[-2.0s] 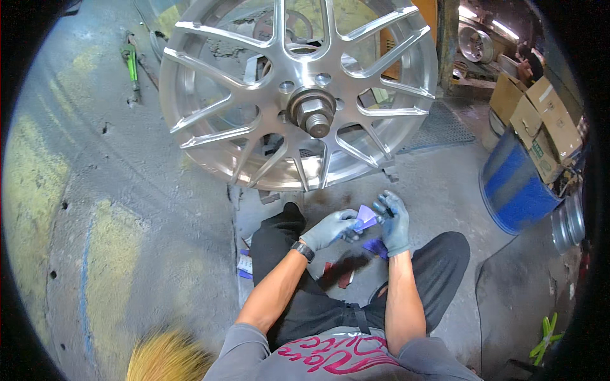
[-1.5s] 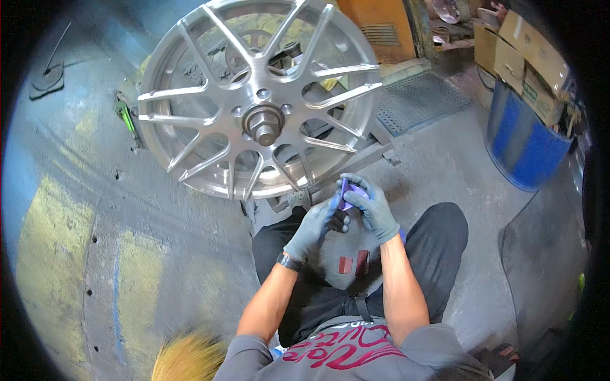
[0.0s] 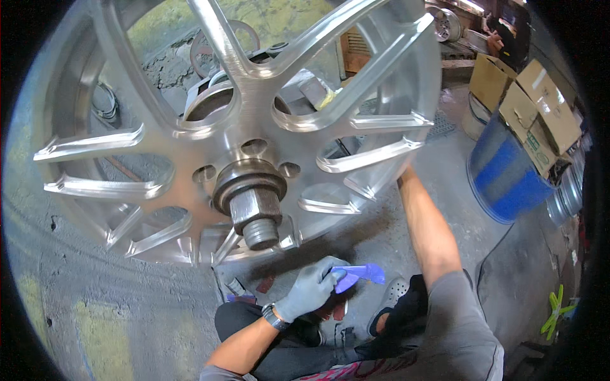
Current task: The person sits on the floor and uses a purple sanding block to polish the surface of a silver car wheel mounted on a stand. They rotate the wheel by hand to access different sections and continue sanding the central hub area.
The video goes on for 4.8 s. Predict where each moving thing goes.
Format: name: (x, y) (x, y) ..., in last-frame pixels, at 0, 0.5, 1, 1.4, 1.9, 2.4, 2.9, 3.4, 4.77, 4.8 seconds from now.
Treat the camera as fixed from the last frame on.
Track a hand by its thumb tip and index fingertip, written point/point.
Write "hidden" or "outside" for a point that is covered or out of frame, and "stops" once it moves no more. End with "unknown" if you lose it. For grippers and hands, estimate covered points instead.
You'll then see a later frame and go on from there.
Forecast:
silver alloy car wheel: (243, 157) (249, 161) (246, 152) (234, 149) (200, 178) (218, 172) (232, 165) (236, 155) (246, 151) (245, 151)
folded purple sandpaper: (358, 276) (352, 278) (347, 279) (360, 271) (352, 242) (319, 213) (307, 197) (309, 200) (307, 209) (308, 210)
left hand: (341, 272)/(344, 266) (345, 277)/(348, 275) (339, 278)/(341, 276) (347, 268)/(352, 262) (337, 241)/(345, 230) (312, 222)/(326, 219) (310, 209)/(314, 189) (309, 213)/(306, 190) (301, 222)/(291, 195) (300, 223)/(292, 195)
right hand: (383, 128)/(376, 127) (357, 111)/(354, 112) (355, 117)/(354, 117) (397, 174)/(394, 169) (360, 219)/(357, 214) (355, 250)/(322, 216) (344, 220)/(307, 181) (341, 222)/(305, 179) (328, 218)/(293, 185) (328, 219)/(294, 184)

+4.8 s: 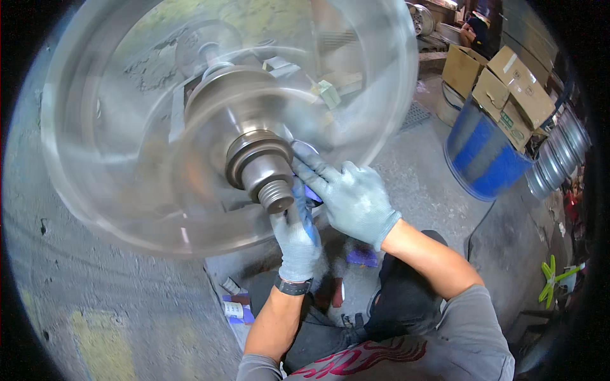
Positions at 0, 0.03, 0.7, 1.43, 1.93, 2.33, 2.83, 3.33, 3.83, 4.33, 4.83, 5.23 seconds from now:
left hand: (301, 200)/(291, 174) (301, 201)/(292, 174) (306, 200)/(300, 175) (306, 209)/(298, 180) (307, 193)/(307, 181) (311, 194)/(308, 182) (307, 192)/(308, 180) (313, 194)/(303, 179) (309, 191)/(311, 179) (308, 191)/(314, 181) stops
right hand: (328, 192)/(296, 161) (329, 192)/(296, 160) (338, 195)/(304, 158) (334, 196)/(298, 166) (335, 197)/(302, 159) (337, 199)/(304, 159) (340, 199)/(310, 159) (337, 203)/(311, 160) (336, 201)/(312, 158) (337, 203)/(313, 159) (335, 203)/(315, 159) (332, 205)/(309, 160)

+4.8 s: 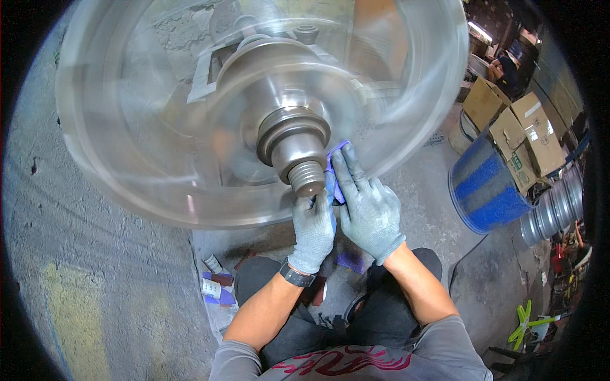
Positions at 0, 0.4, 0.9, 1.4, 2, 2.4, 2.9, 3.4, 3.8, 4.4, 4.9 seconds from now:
left hand: (328, 185)/(330, 174) (325, 182)/(330, 177) (324, 185)/(328, 178) (327, 182)/(331, 174) (330, 183)/(333, 178) (329, 183)/(335, 182) (330, 185)/(335, 181) (331, 184)/(336, 178) (333, 185)/(337, 179) (335, 186)/(341, 181) (338, 186)/(344, 184)
right hand: (347, 201)/(340, 152) (344, 202)/(335, 152) (349, 202)/(337, 155) (346, 202)/(338, 154) (351, 206)/(344, 157) (350, 205)/(344, 157) (350, 207)/(346, 159) (351, 208)/(346, 160) stops

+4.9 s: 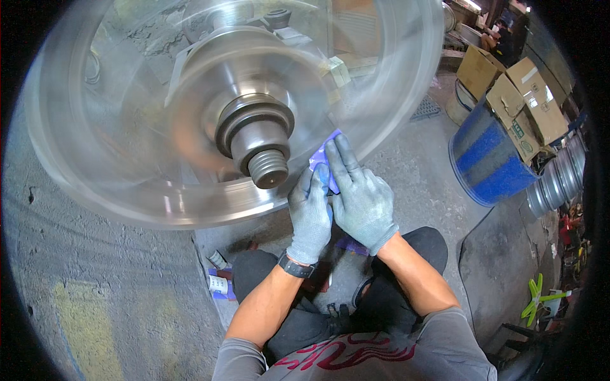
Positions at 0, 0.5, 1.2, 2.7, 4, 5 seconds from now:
folded purple sandpaper: (324, 158) (326, 160) (328, 161) (328, 162) (313, 160) (299, 154)
left hand: (322, 169)/(330, 166) (323, 172)/(332, 170) (323, 171)/(331, 166) (327, 172)/(335, 165) (309, 172)/(315, 165) (304, 183)/(298, 161)
right hand: (341, 189)/(332, 144) (339, 193)/(334, 144) (345, 192)/(336, 147) (347, 194)/(336, 148) (329, 190)/(321, 145) (314, 185)/(302, 141)

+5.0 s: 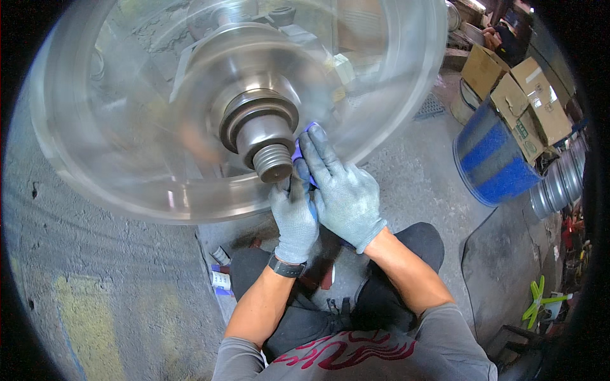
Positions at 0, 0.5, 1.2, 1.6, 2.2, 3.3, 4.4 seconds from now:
folded purple sandpaper: (303, 150) (309, 153) (316, 156) (320, 157) (323, 159) (330, 164) (331, 165)
left hand: (308, 179)/(302, 158) (309, 169)/(314, 162) (315, 168)/(321, 161) (319, 169)/(325, 163) (321, 172)/(326, 167) (327, 173)/(335, 170) (329, 174)/(337, 172)
right hand: (318, 181)/(307, 137) (326, 184)/(316, 138) (332, 186)/(325, 139) (336, 187)/(328, 142) (338, 187)/(331, 144) (344, 193)/(338, 149) (345, 194)/(340, 150)

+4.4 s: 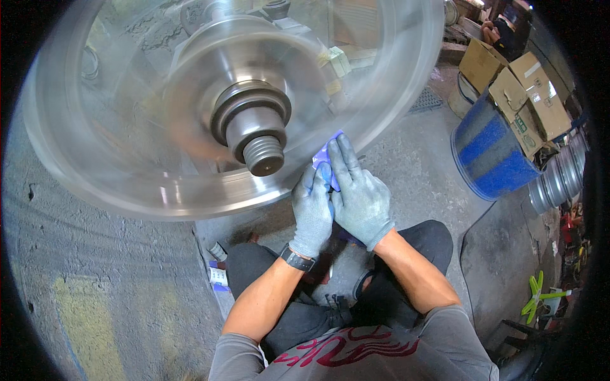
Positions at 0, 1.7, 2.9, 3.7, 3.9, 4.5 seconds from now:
folded purple sandpaper: (326, 158) (322, 158) (306, 156) (298, 152) stops
left hand: (324, 168)/(333, 165) (318, 170)/(327, 164) (303, 167)/(311, 163) (295, 169)/(300, 161) (293, 169)/(299, 160) (300, 167)/(308, 165)
right hand: (341, 187)/(335, 142) (337, 188)/(331, 143) (322, 184)/(313, 140) (311, 181)/(303, 135) (309, 180)/(300, 136) (318, 180)/(309, 139)

